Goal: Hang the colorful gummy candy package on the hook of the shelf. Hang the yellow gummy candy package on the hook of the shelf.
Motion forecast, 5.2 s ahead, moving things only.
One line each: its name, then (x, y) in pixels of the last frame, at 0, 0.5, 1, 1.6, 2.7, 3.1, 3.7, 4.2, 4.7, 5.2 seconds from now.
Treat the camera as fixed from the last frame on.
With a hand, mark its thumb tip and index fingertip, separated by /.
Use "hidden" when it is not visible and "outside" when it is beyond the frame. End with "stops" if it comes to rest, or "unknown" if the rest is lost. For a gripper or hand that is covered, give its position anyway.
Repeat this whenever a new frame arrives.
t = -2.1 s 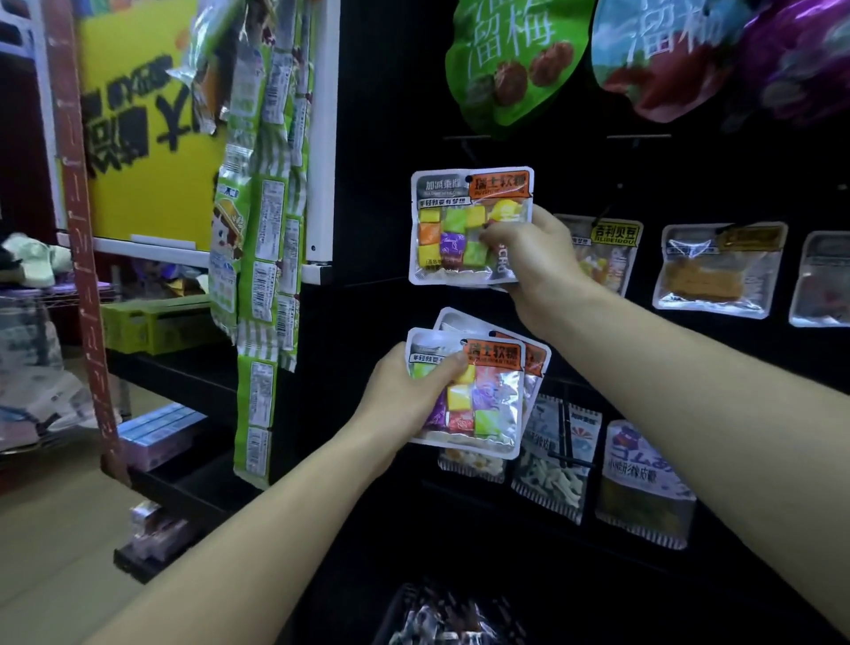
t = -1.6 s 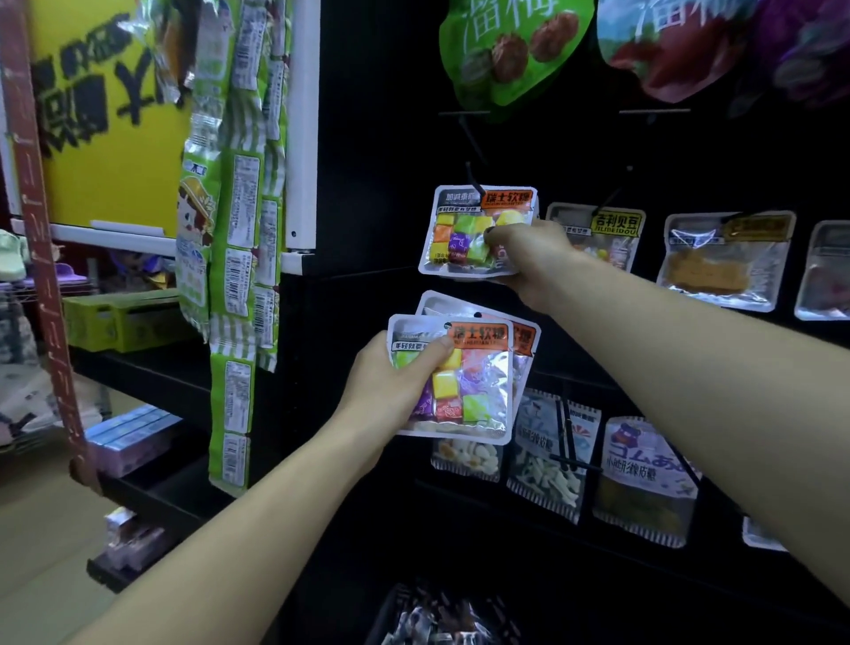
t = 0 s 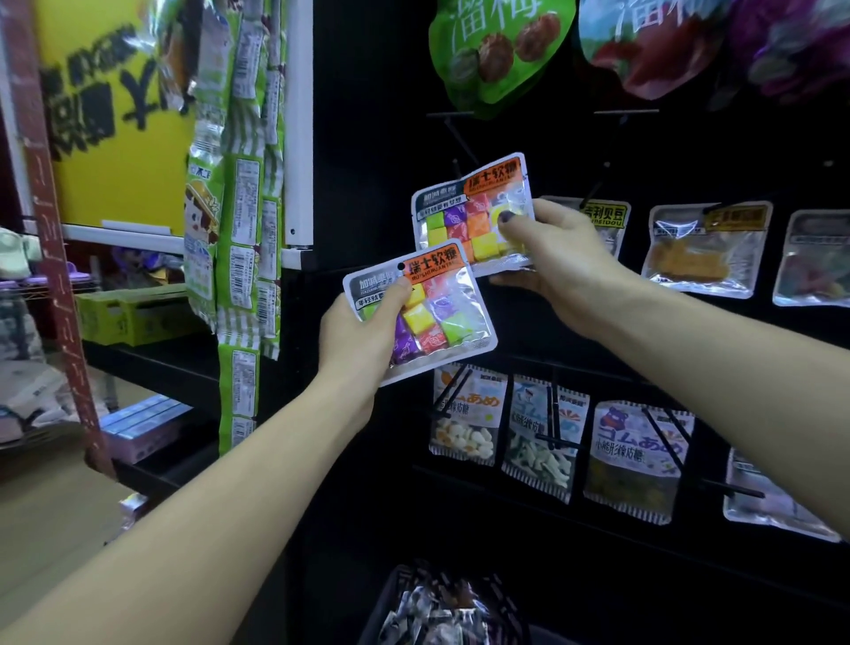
colorful cube gummy packet: (421, 313) (415, 315) (427, 318) (444, 317) (455, 220) (467, 226) (475, 231) stops
left hand: (407, 280)/(403, 282) (398, 278)/(398, 283) (414, 282)/(411, 284) (432, 283)/(427, 285) (426, 220)/(405, 226) (441, 227)/(424, 236) (452, 250)/(410, 242) (626, 475)/(621, 466) outside outside
right hand: (504, 221)/(487, 219) (498, 221)/(483, 219) (494, 238)/(486, 235) (500, 253)/(505, 270) (476, 235)/(469, 224) (479, 240)/(484, 240) (499, 270)/(523, 273) (661, 450)/(674, 452) outside outside

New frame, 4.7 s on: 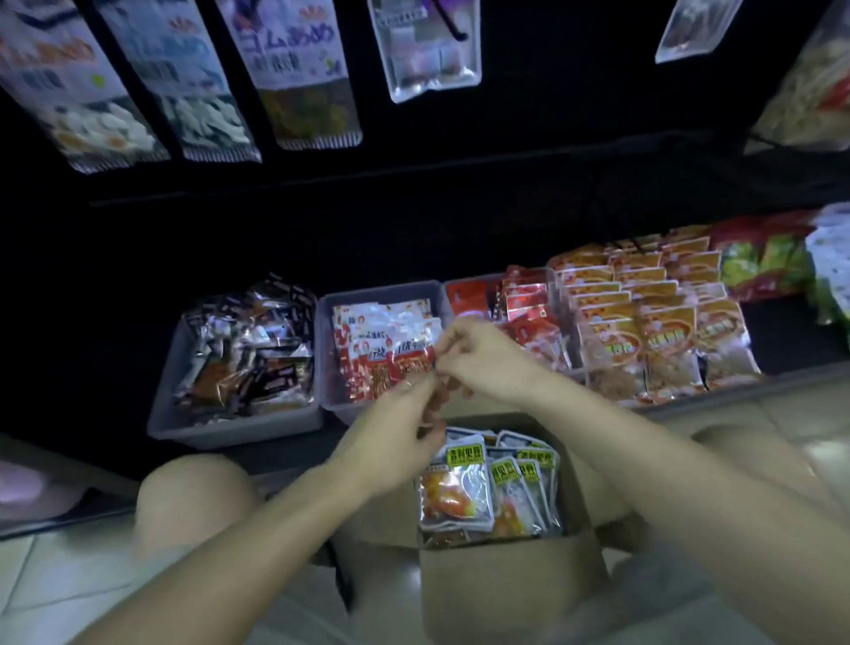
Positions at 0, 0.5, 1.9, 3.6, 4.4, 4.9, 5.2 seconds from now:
yellow-label jelly bean packet: (456, 485) (470, 486) (477, 508) (492, 418) (252, 174) outside outside
yellow-label jelly bean packet: hidden hidden hidden (469, 468) (240, 276) outside outside
left hand: (437, 427)/(441, 409) (465, 502)/(461, 436) (475, 512)/(475, 461) (476, 422)/(470, 404) (217, 201)/(220, 192) outside outside
right hand: (440, 365)/(437, 357) (498, 490)/(517, 462) (517, 505)/(502, 481) (508, 433)/(490, 416) (264, 197)/(249, 176) outside outside

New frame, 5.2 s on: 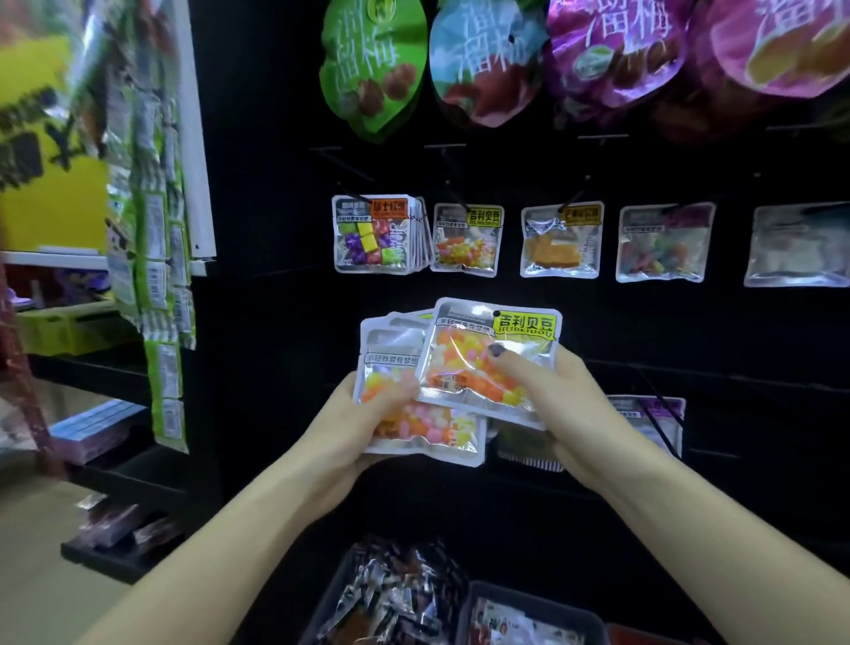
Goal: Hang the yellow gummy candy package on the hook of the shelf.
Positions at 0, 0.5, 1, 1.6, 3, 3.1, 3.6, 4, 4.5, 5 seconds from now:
yellow-label jelly bean packet: (487, 362) (470, 294) (443, 222) (449, 235) (460, 241) (460, 241) (460, 241) (460, 241) (460, 241) hidden
yellow-label jelly bean packet: (420, 406) (382, 327) (386, 316) (398, 325) (398, 334) (398, 334) (401, 335) (422, 331) (425, 345) (452, 257)
yellow-label jelly bean packet: hidden hidden hidden hidden hidden hidden hidden hidden (380, 325) (405, 339)
left hand: (421, 383)/(424, 375) (385, 321)/(371, 314) (393, 309)/(373, 303) (404, 319)/(386, 313) (407, 330)/(386, 325) (405, 329)/(386, 326) (405, 316)/(394, 330) (375, 306)/(388, 332) (395, 322)/(388, 338) (384, 325)/(380, 332)
right hand: (489, 343)/(479, 333) (469, 279)/(463, 275) (435, 215)/(435, 212) (437, 226)/(447, 233) (452, 283)/(468, 297) (452, 290)/(467, 311) (422, 341)/(426, 339) (449, 344)/(445, 341) (445, 346)/(444, 336) (476, 248)/(474, 237)

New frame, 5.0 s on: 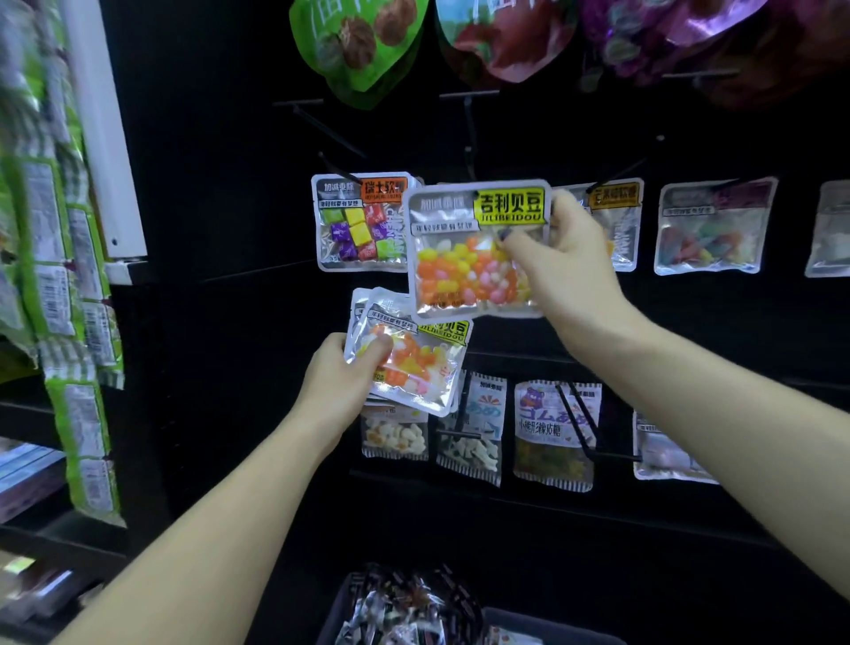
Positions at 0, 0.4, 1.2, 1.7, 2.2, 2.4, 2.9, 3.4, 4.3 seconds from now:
yellow-label jelly bean packet: (479, 250) (462, 210) (476, 225) (474, 226) (474, 227) (474, 227) (474, 227) hidden hidden
yellow-label jelly bean packet: (409, 352) (413, 353) (411, 358) (410, 358) (412, 350) (418, 351) (452, 303) (458, 224) (465, 227)
left hand: (383, 336)/(377, 344) (385, 335)/(378, 343) (384, 337)/(379, 347) (386, 337)/(381, 349) (386, 329)/(381, 347) (386, 321)/(386, 350) (367, 327)/(370, 363) (370, 329)/(377, 356) (374, 332)/(381, 359)
right hand: (506, 237)/(505, 223) (488, 201)/(491, 188) (494, 212)/(503, 214) (480, 240)/(521, 268) (430, 370)/(447, 359) (438, 370)/(435, 359) (480, 321)/(477, 290) (488, 245)/(488, 211) (480, 240)/(486, 238)

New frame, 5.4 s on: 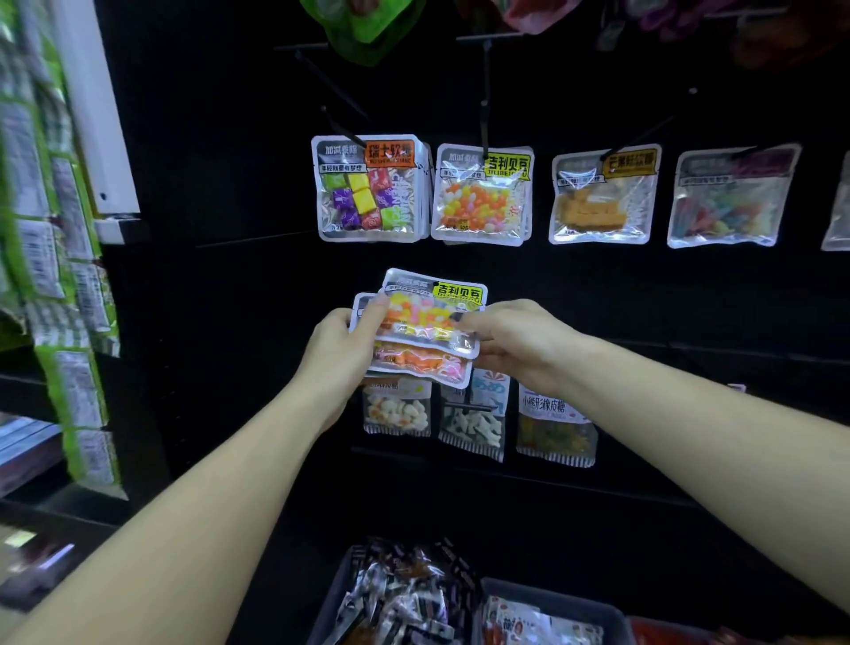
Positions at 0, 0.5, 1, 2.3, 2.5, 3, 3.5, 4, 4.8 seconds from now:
yellow-label jelly bean packet: (428, 314) (485, 266) (481, 175) (484, 194) (484, 194) (484, 194) hidden hidden hidden
yellow-label jelly bean packet: (416, 360) (417, 339) (414, 334) (410, 330) (408, 328) (441, 300) (481, 168) (477, 167) (481, 192)
yellow-label jelly bean packet: hidden hidden hidden hidden hidden (405, 360) (405, 341) stops
left hand: (384, 296)/(387, 329) (409, 328)/(389, 331) (403, 323)/(383, 326) (397, 318)/(381, 323) (394, 315)/(380, 321) (376, 302)/(374, 338) (380, 315)/(381, 323) stops
right hand: (455, 332)/(455, 337) (504, 281)/(523, 268) (506, 195)/(530, 172) (500, 247)/(530, 253) (464, 281)/(485, 301) (468, 318)/(475, 307) (506, 208)/(517, 183) (507, 208)/(513, 179) (496, 218)/(506, 216)

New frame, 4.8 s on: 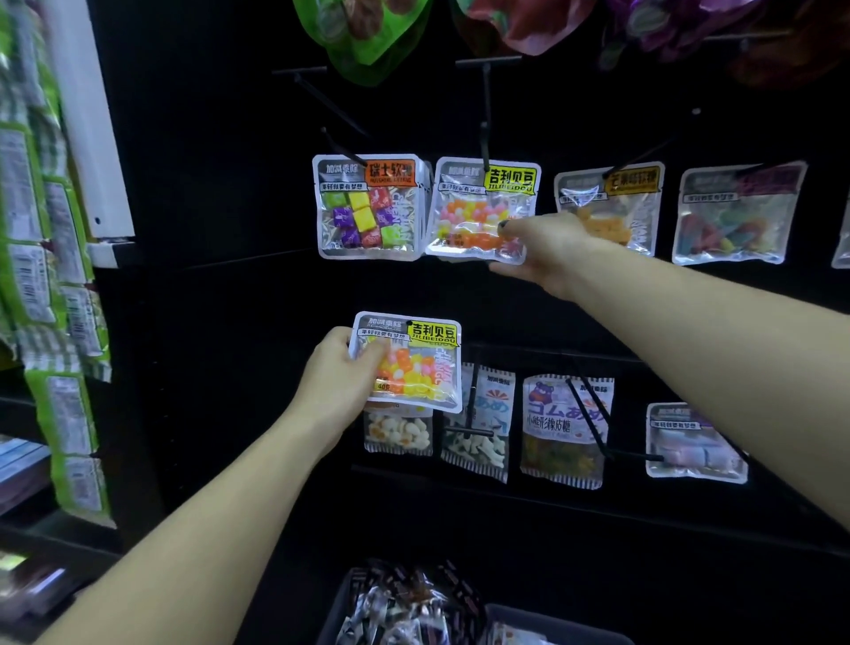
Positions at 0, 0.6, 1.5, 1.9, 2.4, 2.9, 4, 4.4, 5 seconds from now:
yellow-label jelly bean packet: (406, 362) (428, 328) (484, 188) (484, 200) (489, 209) (489, 212) (504, 209) (524, 210) hidden
left hand: (379, 333)/(382, 339) (397, 305)/(403, 309) (444, 163)/(444, 171) (450, 179)/(442, 200) (467, 200)/(449, 149) (476, 199)/(456, 146) (470, 236)/(449, 161) (619, 452)/(619, 389) outside
right hand: (498, 236)/(508, 234) (466, 279)/(476, 309) (514, 160)/(517, 178) (507, 169)/(516, 185) (501, 179)/(527, 187) (514, 196)/(526, 162) (532, 246)/(548, 216) (632, 391)/(607, 340) outside

